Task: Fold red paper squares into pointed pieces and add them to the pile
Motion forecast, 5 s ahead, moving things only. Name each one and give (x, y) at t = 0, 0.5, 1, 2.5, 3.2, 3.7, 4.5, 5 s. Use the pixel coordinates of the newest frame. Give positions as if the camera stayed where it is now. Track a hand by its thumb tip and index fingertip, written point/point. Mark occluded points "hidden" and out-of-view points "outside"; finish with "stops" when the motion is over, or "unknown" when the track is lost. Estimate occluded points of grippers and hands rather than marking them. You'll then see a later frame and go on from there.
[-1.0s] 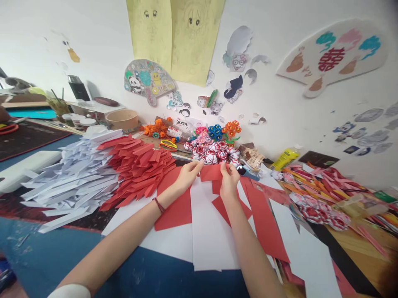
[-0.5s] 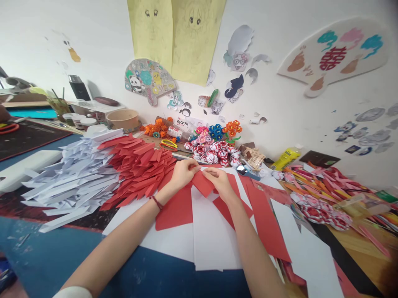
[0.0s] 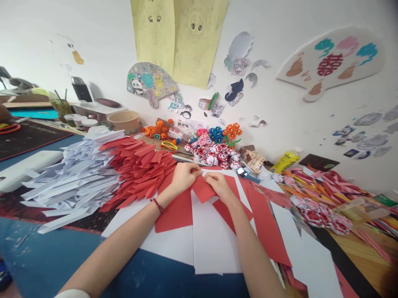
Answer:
red paper sheet, torn down to a half: (203, 189) (199, 171) (197, 177) (207, 176) (205, 187) (203, 189) stops
left hand: (201, 170)/(200, 173) (191, 157)/(191, 160) (195, 160)/(193, 166) (200, 168)/(201, 172) (206, 170)/(203, 172) (204, 171)/(204, 174) (207, 174)/(206, 177) (206, 169)/(206, 172)
right hand: (206, 179)/(207, 184) (212, 173)/(209, 171) (194, 185)/(197, 166) (217, 167)/(214, 167) (211, 172)/(209, 169) (209, 175)/(208, 175) (208, 175)/(207, 178) (211, 172)/(208, 173)

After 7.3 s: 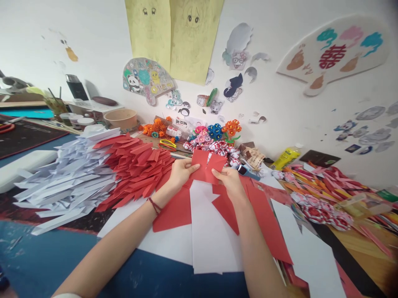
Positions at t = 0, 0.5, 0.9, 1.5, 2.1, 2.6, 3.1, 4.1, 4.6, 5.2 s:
red paper sheet, torn down to a half: (207, 166) (196, 158) (204, 167) (190, 172) (191, 175) hidden hidden hidden hidden hidden
torn red paper half: hidden (216, 167) (208, 169) (190, 174) (191, 177) hidden hidden hidden hidden hidden
red paper square: (218, 188) (218, 188) (218, 188) (218, 188) (221, 182) (217, 176) (207, 169) (212, 166) (206, 174) (206, 173)
left hand: (204, 165)/(202, 165) (199, 161)/(197, 159) (201, 167)/(196, 172) (188, 170)/(181, 172) (191, 174)/(188, 169) (202, 174)/(198, 170) (197, 164)/(195, 165) (207, 173)/(206, 167) (204, 168)/(203, 168) (206, 167)/(204, 168)
right hand: (211, 170)/(210, 170) (215, 167)/(214, 171) (209, 169)/(210, 182) (230, 172)/(227, 172) (224, 175)/(227, 173) (226, 164)/(226, 166) (217, 165)/(215, 163) (211, 166)/(208, 170) (212, 167)/(210, 170) (213, 165)/(212, 169)

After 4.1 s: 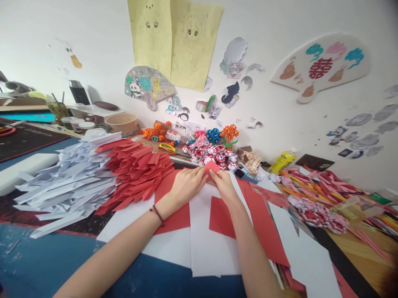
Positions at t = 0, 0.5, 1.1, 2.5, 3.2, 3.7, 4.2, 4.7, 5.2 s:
red paper square: (211, 169) (206, 177) (206, 176) (208, 175) (207, 175) (207, 177) stops
left hand: (206, 177)/(205, 170) (203, 171)/(202, 172) (205, 170)/(203, 171) (202, 164)/(201, 167) stops

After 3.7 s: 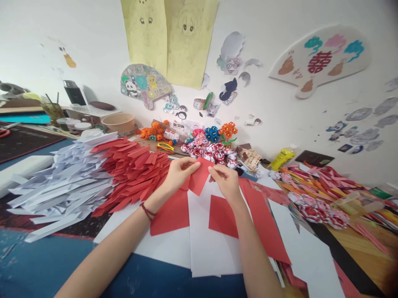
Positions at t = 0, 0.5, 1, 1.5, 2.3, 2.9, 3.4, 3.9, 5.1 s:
red paper square: (200, 176) (200, 176) (200, 176) (200, 178) (197, 183) (200, 182) (202, 181) (201, 187) (215, 174)
left hand: (201, 164)/(201, 165) (200, 164)/(200, 165) (200, 164)/(200, 165) (200, 163)/(200, 165) (198, 163)/(196, 166) (203, 166)/(201, 172) (202, 165)/(202, 172) (205, 171)/(201, 178) (204, 172)/(201, 182)
right hand: (210, 168)/(211, 177) (209, 169)/(210, 176) (209, 168)/(210, 176) (210, 169)/(210, 176) (206, 172)/(209, 181) (210, 168)/(209, 177) (210, 167)/(209, 172) (206, 169)/(205, 171) (229, 161)/(227, 166)

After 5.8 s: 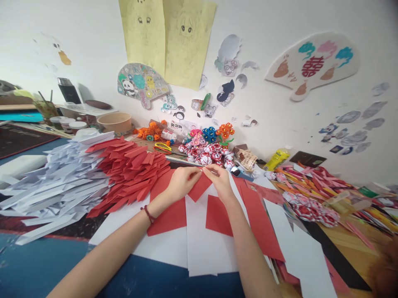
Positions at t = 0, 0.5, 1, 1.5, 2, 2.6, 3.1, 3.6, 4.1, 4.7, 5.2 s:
red paper square: (200, 187) (199, 189) (199, 190) (209, 181) (217, 175) (200, 175) (201, 191) (201, 192) (198, 184) (192, 170) (192, 174)
left hand: (200, 173)/(200, 179) (199, 176)/(197, 183) (198, 177)/(197, 183) (197, 181)/(198, 187) (194, 179)/(196, 184) (192, 165)/(192, 169) (195, 173)/(195, 177) (195, 173)/(194, 177) (193, 169)/(191, 174) (183, 159)/(183, 163) (189, 160)/(189, 162)
right hand: (205, 169)/(205, 169) (205, 170)/(208, 176) (206, 170)/(207, 175) (218, 166)/(219, 170) (231, 164)/(232, 168) (208, 170)/(210, 170) (199, 179)/(197, 181) (203, 182)/(204, 187) (209, 181)/(211, 187) (216, 177)/(216, 180) (190, 180)/(192, 163)

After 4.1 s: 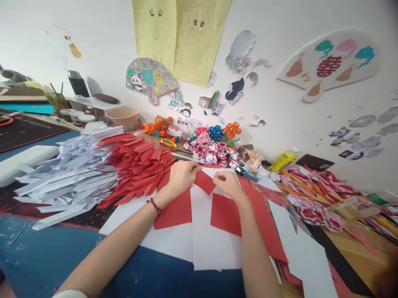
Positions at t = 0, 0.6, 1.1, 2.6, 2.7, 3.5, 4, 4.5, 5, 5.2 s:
red paper square: (205, 182) (199, 168) (199, 172) (206, 166) (205, 169) (203, 178) (199, 188) (200, 192) stops
left hand: (200, 167)/(198, 171) (191, 156)/(190, 160) (197, 157)/(197, 159) (195, 160)/(194, 160) (194, 159)/(194, 160) (201, 161)/(199, 162) (204, 167)/(203, 169) (203, 171)/(204, 173) stops
right hand: (215, 180)/(217, 185) (222, 175)/(222, 179) (197, 177)/(199, 161) (213, 169)/(209, 163) (210, 172)/(207, 165) (209, 171)/(204, 167) (209, 171)/(206, 170) stops

